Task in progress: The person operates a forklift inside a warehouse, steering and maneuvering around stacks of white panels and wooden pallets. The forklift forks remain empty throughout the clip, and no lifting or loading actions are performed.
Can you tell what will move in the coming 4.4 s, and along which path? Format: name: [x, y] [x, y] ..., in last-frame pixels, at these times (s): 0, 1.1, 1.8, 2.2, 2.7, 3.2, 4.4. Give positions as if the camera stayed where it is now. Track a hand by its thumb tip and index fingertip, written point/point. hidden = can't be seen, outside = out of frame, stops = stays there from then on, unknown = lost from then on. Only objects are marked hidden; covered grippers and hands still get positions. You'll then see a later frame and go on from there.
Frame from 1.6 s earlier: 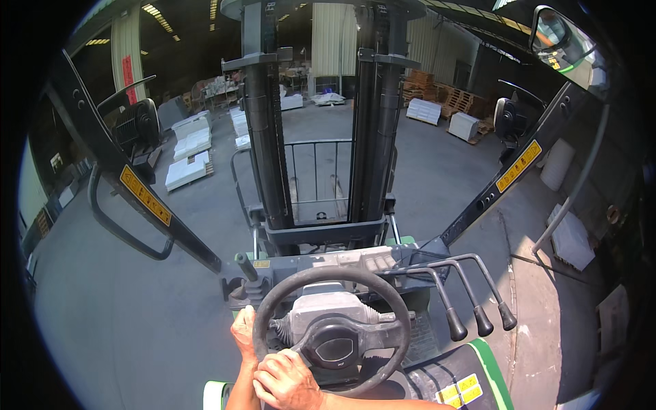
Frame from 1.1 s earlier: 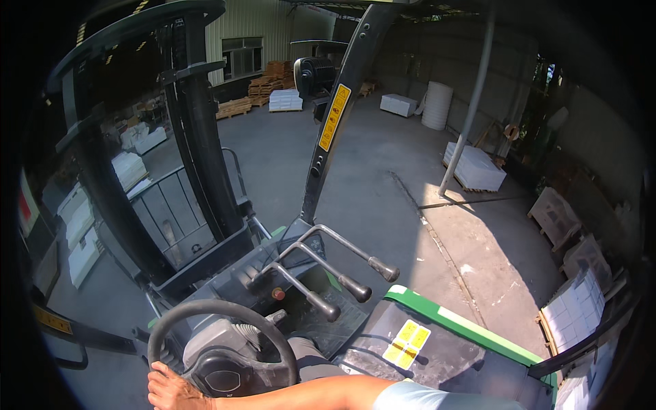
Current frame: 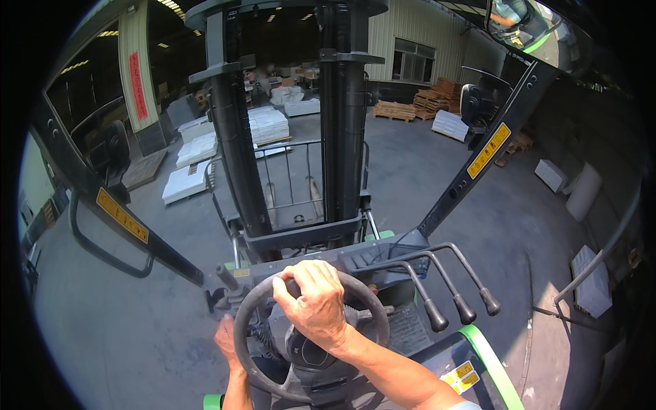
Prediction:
right hand: [282, 285]/[290, 281] [237, 349]/[241, 336] [256, 297]/[264, 292] [326, 280]/[334, 279] [363, 308]/[371, 306] [359, 310]/[368, 306] [439, 306]/[445, 300]

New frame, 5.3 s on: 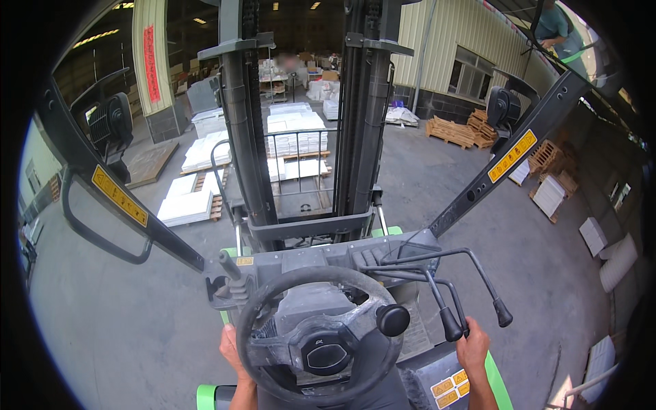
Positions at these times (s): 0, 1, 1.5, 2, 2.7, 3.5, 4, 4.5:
black steering wheel with spinner knob: [321, 339] [321, 339] [319, 344] [316, 342] [322, 341] [308, 347] [327, 334] [332, 317]
black-knobbed hydraulic control lever: [465, 328] [481, 318] [448, 267] stops
left hand: [227, 326]/[239, 338] [227, 332]/[239, 343] [227, 339]/[238, 348] [228, 336]/[236, 345] [227, 343]/[238, 352] [210, 352]/[220, 358] [219, 342]/[228, 347] [245, 325]/[239, 327]
right hand: [458, 329]/[467, 320] [473, 317]/[486, 301] [365, 312]/[374, 303] [336, 292]/[344, 281] outside [196, 351]/[190, 347] [333, 403]/[332, 401] [359, 282]/[367, 278]

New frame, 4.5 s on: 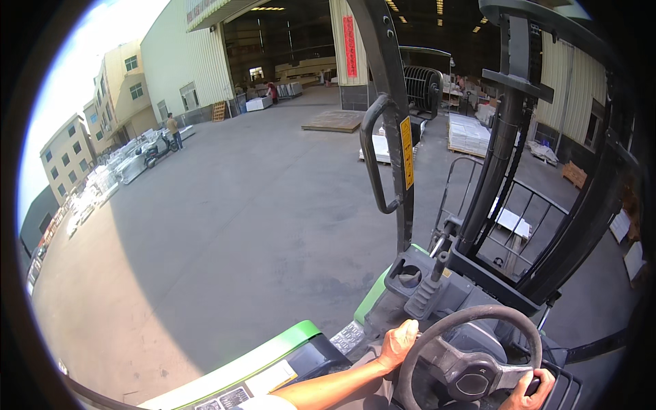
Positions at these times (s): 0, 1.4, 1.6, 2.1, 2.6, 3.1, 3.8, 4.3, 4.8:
black steering wheel with spinner knob: [470, 371] [478, 353] [481, 352] [482, 343] [470, 339] [479, 345] [487, 336] stops
left hand: [419, 332]/[414, 329] [434, 297]/[432, 301] [446, 284]/[443, 288] [432, 272]/[440, 290] [417, 377]/[420, 378] [413, 394]/[414, 392] [424, 389]/[422, 390] [429, 389]/[426, 391] [432, 387]/[427, 391]
right hand: [532, 368]/[537, 368] [495, 385]/[505, 385] [466, 383]/[470, 383] [422, 311]/[427, 306] [504, 274]/[509, 273] [508, 371]/[517, 369] [457, 288]/[466, 284] [444, 316]/[455, 310] [523, 363]/[530, 362]

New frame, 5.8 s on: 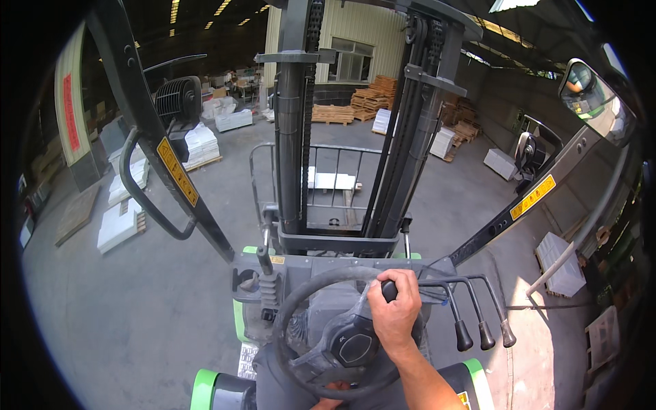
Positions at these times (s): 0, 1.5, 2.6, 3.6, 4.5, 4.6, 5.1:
black steering wheel with spinner knob: [348, 335] [343, 337] [352, 342] outside [355, 400] [356, 400] [364, 397]
small black direction lever: [269, 316] [269, 316] [273, 322] hidden hidden [276, 381] [281, 381]
left hand: [345, 386]/[345, 391] [341, 389]/[343, 392] [258, 319]/[276, 324] [227, 403]/[236, 404] [259, 378]/[270, 383] [261, 379]/[273, 385] [266, 379]/[277, 388]
right hand: [377, 284]/[384, 280] [401, 350]/[409, 345] [393, 380]/[399, 377] outside outside outside outside

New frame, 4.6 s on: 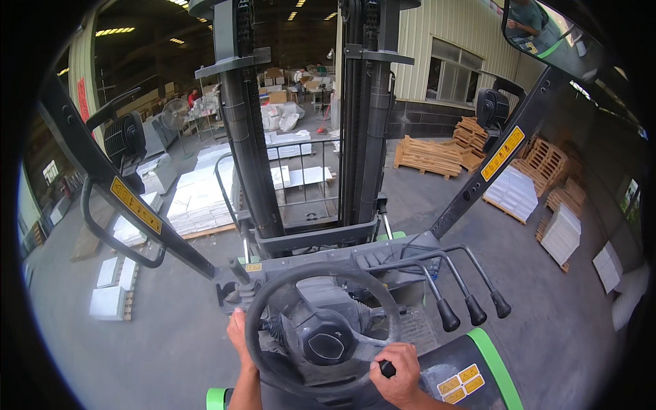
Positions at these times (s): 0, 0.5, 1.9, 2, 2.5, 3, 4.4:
black steering wheel with spinner knob: [323, 331] [328, 328] [328, 295] [326, 291] [322, 287] stops
black-knobbed hydraulic control lever: [475, 311] [475, 311] [475, 311] [475, 311] [475, 311] [475, 311] [459, 220]
left hand: [237, 309]/[250, 321] [240, 308]/[252, 322] [247, 280]/[255, 294] [245, 281]/[253, 294] stops
right hand: [375, 363]/[382, 358] [300, 400]/[302, 393] [290, 345]/[292, 340] [281, 337]/[284, 332] [279, 330]/[282, 324] [382, 283]/[385, 274] [454, 200]/[452, 201]

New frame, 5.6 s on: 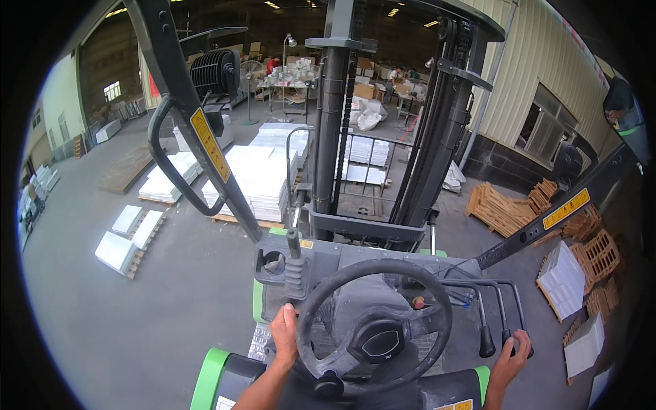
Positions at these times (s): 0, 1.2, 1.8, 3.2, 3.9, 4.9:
black steering wheel with spinner knob: [374, 329] [393, 368] [394, 381] [347, 376] [339, 394] [352, 371]
black-knobbed hydraulic control lever: [508, 342] outside stops
small black direction lever: [296, 313] [313, 354] [314, 374] hidden hidden hidden
left hand: [291, 306]/[301, 314] [306, 349]/[308, 351] [298, 365]/[309, 365] [273, 356]/[270, 361] [262, 359]/[264, 364] [276, 339]/[278, 348]
right hand: [516, 342]/[519, 338] outside outside outside [255, 376]/[248, 376] [292, 342]/[292, 340]

